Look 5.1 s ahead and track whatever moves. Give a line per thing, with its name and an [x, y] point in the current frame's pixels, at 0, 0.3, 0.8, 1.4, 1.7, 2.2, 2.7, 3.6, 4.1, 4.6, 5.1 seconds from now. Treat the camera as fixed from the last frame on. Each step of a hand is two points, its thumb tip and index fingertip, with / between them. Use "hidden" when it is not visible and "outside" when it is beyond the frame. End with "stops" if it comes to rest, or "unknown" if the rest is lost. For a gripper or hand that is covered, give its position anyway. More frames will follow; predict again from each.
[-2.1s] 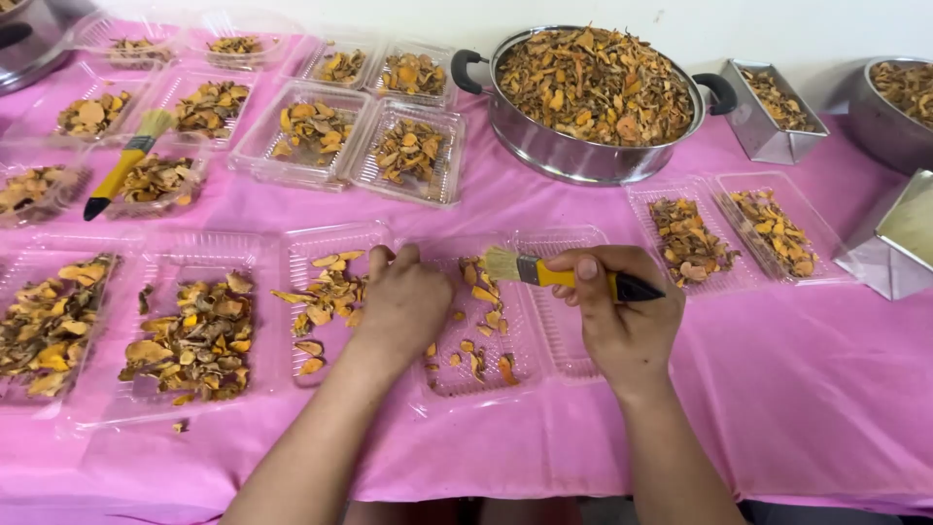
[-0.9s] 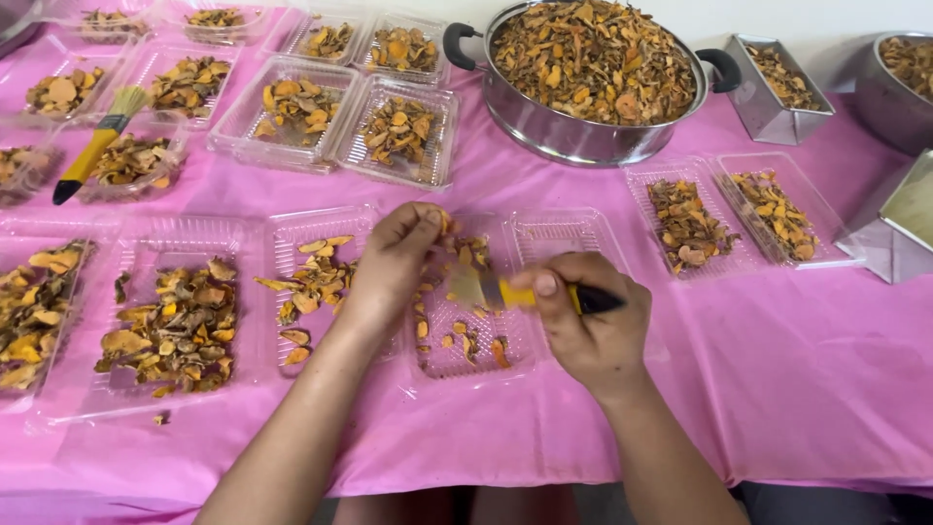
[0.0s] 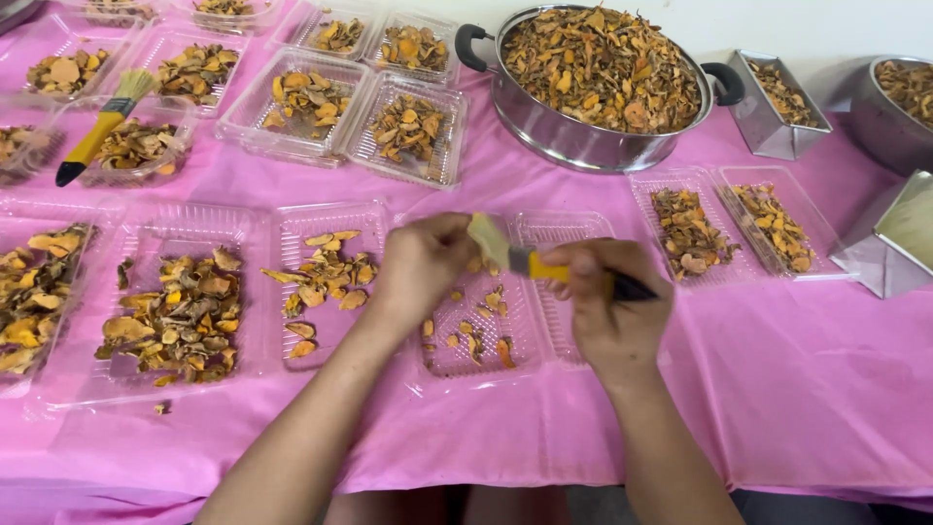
yellow-handled paintbrush with black tip: [561, 268] [552, 269] [584, 255] [591, 265] [583, 268] [566, 271] [571, 270] [567, 264] [567, 266] [570, 268] [549, 274]
left hand: [481, 247]/[484, 229] [477, 225]/[484, 218] [468, 229]/[475, 228] [473, 271]/[471, 259] [475, 270]/[474, 270] [455, 224]/[456, 224] [445, 229]/[454, 216] [454, 262]/[461, 261] [432, 261]/[433, 255] [430, 277]/[430, 274] [453, 225]/[462, 215]
right hand: [577, 252]/[556, 262] [570, 255]/[550, 258] [651, 256]/[619, 255] [625, 237]/[601, 252] [610, 238]/[595, 255] [607, 288]/[589, 275] [629, 281]/[600, 269] [590, 245]/[568, 253] [587, 246]/[563, 251] [590, 247]/[566, 253] [568, 259]/[547, 257]

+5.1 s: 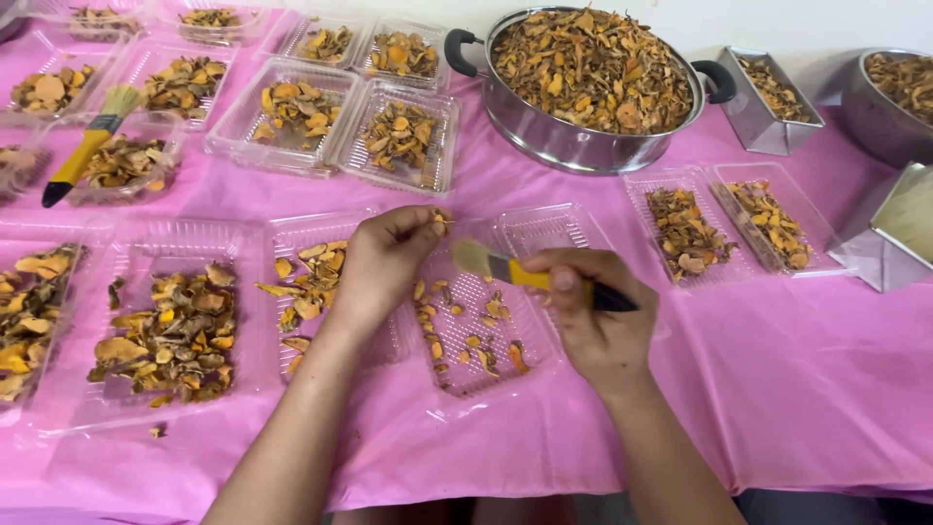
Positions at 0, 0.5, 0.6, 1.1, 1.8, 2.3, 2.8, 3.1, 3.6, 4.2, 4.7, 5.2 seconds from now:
yellow-handled paintbrush with black tip: [544, 279] [567, 269] [545, 263] [583, 259] [559, 263] [572, 251] [650, 472] [659, 417] [681, 274] [561, 222] [560, 230] [582, 247]
dried turmeric slice: [440, 220] [433, 214] [438, 217] [458, 228] hidden hidden hidden hidden hidden hidden hidden hidden
dried turmeric slice: hidden hidden hidden hidden hidden hidden hidden hidden [456, 233] [441, 215] [431, 212] hidden
left hand: [446, 229]/[454, 219] [432, 221]/[444, 215] [437, 224]/[449, 219] [452, 234]/[459, 222] [311, 251]/[307, 251] [400, 261]/[395, 243] [401, 279]/[409, 278] [411, 273]/[410, 276] [451, 241]/[459, 229] [438, 219]/[446, 208] [427, 208]/[439, 199] [376, 261]/[370, 240]
right hand: [562, 264]/[541, 261] [611, 272]/[588, 266] [573, 285]/[565, 271] [639, 255]/[606, 252] [589, 245]/[564, 250] [599, 230]/[581, 242] [872, 489]/[814, 477] [753, 479]/[714, 456] [635, 214]/[627, 232] [588, 219]/[563, 234] [598, 222]/[572, 235] [618, 207]/[596, 234]

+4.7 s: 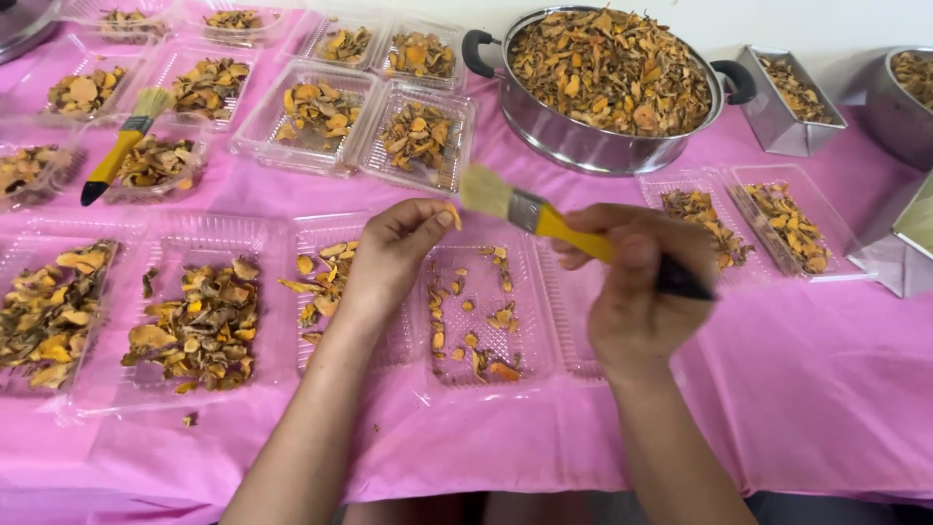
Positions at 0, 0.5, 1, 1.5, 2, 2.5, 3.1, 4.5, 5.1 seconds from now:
yellow-handled paintbrush with black tip: [583, 238] [603, 254] [598, 257] [565, 249] [547, 261] [582, 248] [585, 253] [598, 247] [568, 255]
left hand: [450, 212]/[462, 203] [397, 261]/[392, 241] [449, 280]/[453, 283] [451, 222]/[452, 210] [397, 197]/[404, 185] [412, 306]/[413, 283] [435, 308]/[439, 310] [469, 250]/[472, 235] [466, 243]/[475, 226]
right hand: [621, 231]/[594, 242] [640, 215]/[618, 240] [626, 214]/[604, 243] [591, 231]/[551, 239] [563, 234]/[539, 247] [619, 224]/[593, 235] [624, 224]/[600, 237] [652, 234]/[621, 233] [604, 249]/[586, 252]

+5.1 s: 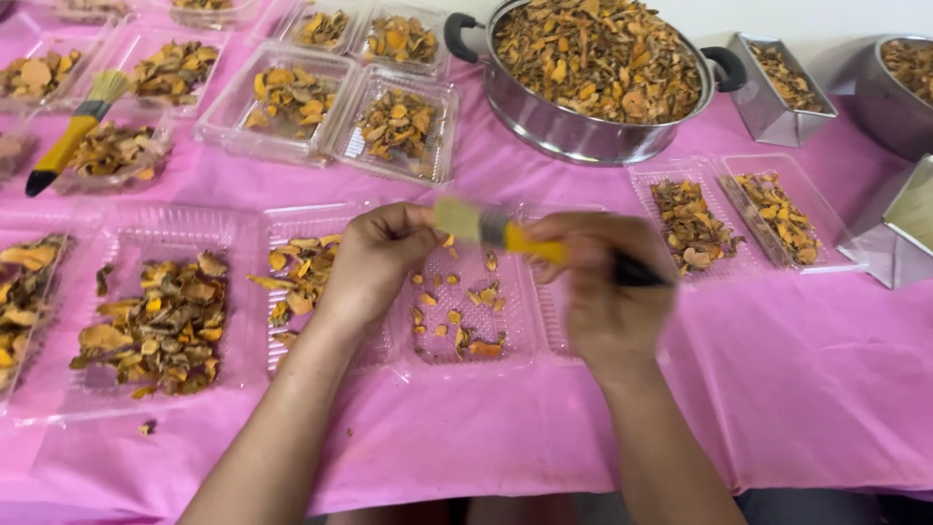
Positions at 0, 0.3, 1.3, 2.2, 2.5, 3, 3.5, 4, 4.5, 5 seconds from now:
yellow-handled paintbrush with black tip: [548, 248] [555, 252] [578, 259] [601, 238] [593, 240] [564, 246] [525, 273] [548, 270] [582, 251] [532, 278]
dried turmeric slice: [445, 236] [444, 231] [396, 205] hidden hidden hidden hidden hidden hidden hidden
thin dried turmeric sliver: [461, 340] [461, 340] [461, 340] [465, 306] [466, 297] [441, 227] [432, 227] [445, 235] [457, 235] [447, 227]
left hand: [445, 237]/[454, 220] [448, 234]/[452, 214] [390, 211]/[391, 198] [462, 331]/[450, 337] [466, 279]/[459, 288] [427, 229]/[437, 203] [429, 231]/[444, 209] [439, 239]/[448, 221] [461, 244]/[464, 214] [442, 225]/[444, 203]
right hand: [587, 241]/[568, 245] [581, 250]/[539, 239] [604, 240]/[591, 249] [635, 210]/[626, 226] [625, 213]/[611, 226] [585, 237]/[570, 249] [548, 249]/[528, 263] [589, 249]/[567, 262] [619, 244]/[589, 249] [547, 233]/[528, 259]

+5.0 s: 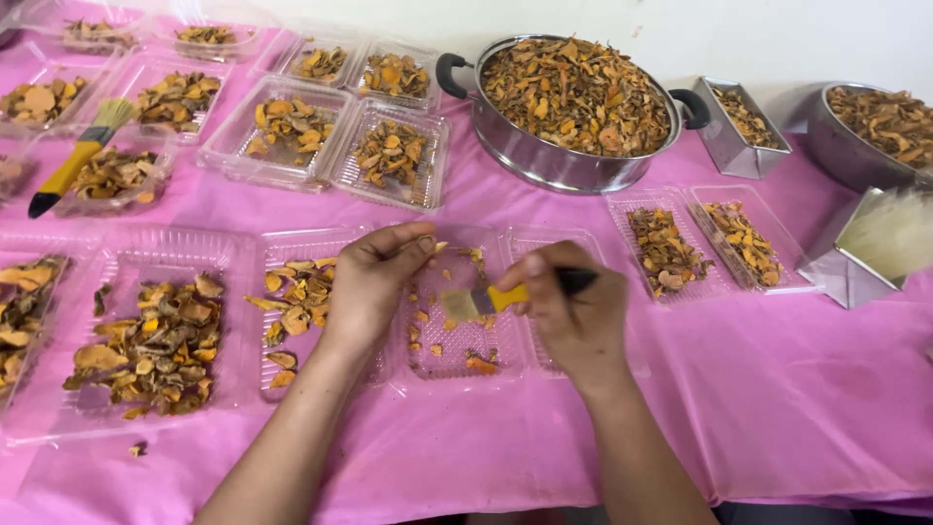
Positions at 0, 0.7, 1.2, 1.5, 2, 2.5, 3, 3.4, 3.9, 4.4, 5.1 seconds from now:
yellow-handled paintbrush with black tip: [518, 293] [533, 271] [540, 266] [550, 261] [507, 260] [526, 261] [541, 261] [577, 242] [576, 243] [558, 250] [511, 264]
bright orange turmeric slice: [481, 365] [481, 365] [481, 360] [462, 264] [411, 227] [422, 233] hidden hidden hidden hidden hidden
left hand: [433, 245]/[435, 225] [378, 270]/[393, 262] [472, 360]/[470, 352] [460, 276]/[467, 259] [420, 226]/[424, 212] [431, 242]/[435, 222] [350, 253]/[347, 248] [473, 279]/[461, 264] [487, 291]/[475, 278] [480, 308]/[480, 309] [432, 231]/[442, 217]
right hand: [531, 252]/[513, 276] [556, 232]/[535, 251] [562, 229]/[540, 250] [592, 234]/[554, 251] [564, 233]/[517, 253] [584, 252]/[544, 259] [572, 237]/[534, 250] [624, 215]/[586, 229] [613, 218]/[575, 236] [577, 218]/[554, 239] [538, 261]/[513, 258]

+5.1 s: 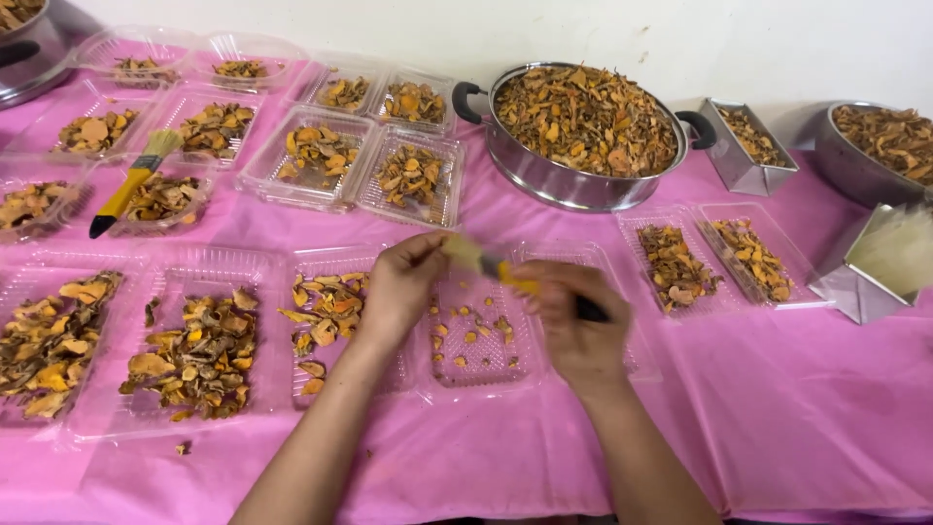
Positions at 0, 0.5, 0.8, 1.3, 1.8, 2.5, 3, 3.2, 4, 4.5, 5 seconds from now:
yellow-handled paintbrush with black tip: [523, 280] [548, 277] [517, 292] [551, 281] [565, 274] [562, 263] [567, 268] [564, 269] [581, 268] [566, 291] [584, 276]
clear plastic clamshell container: [528, 315] [528, 315] [528, 315] [528, 315] [528, 315] [528, 315] [526, 336] [529, 335] [538, 335] stops
dried turmeric slice: hidden hidden hidden hidden hidden hidden hidden hidden [476, 253] [448, 264] hidden
left hand: [450, 249]/[458, 236] [447, 259]/[463, 238] [439, 257]/[444, 220] [427, 304]/[433, 292] [453, 297]/[456, 281] [486, 273]/[483, 273] [483, 300]/[481, 298] [483, 298]/[480, 298] [472, 262]/[482, 255] [452, 269]/[460, 258] [405, 322]/[400, 298]
right hand: [548, 277]/[526, 275] [572, 274]/[538, 279] [548, 282]/[520, 281] [574, 253]/[553, 271] [584, 243]/[565, 261] [584, 230]/[567, 251] [595, 228]/[578, 252] [591, 229]/[575, 254] [632, 254]/[590, 261] [594, 279]/[551, 290] [624, 256]/[600, 267]

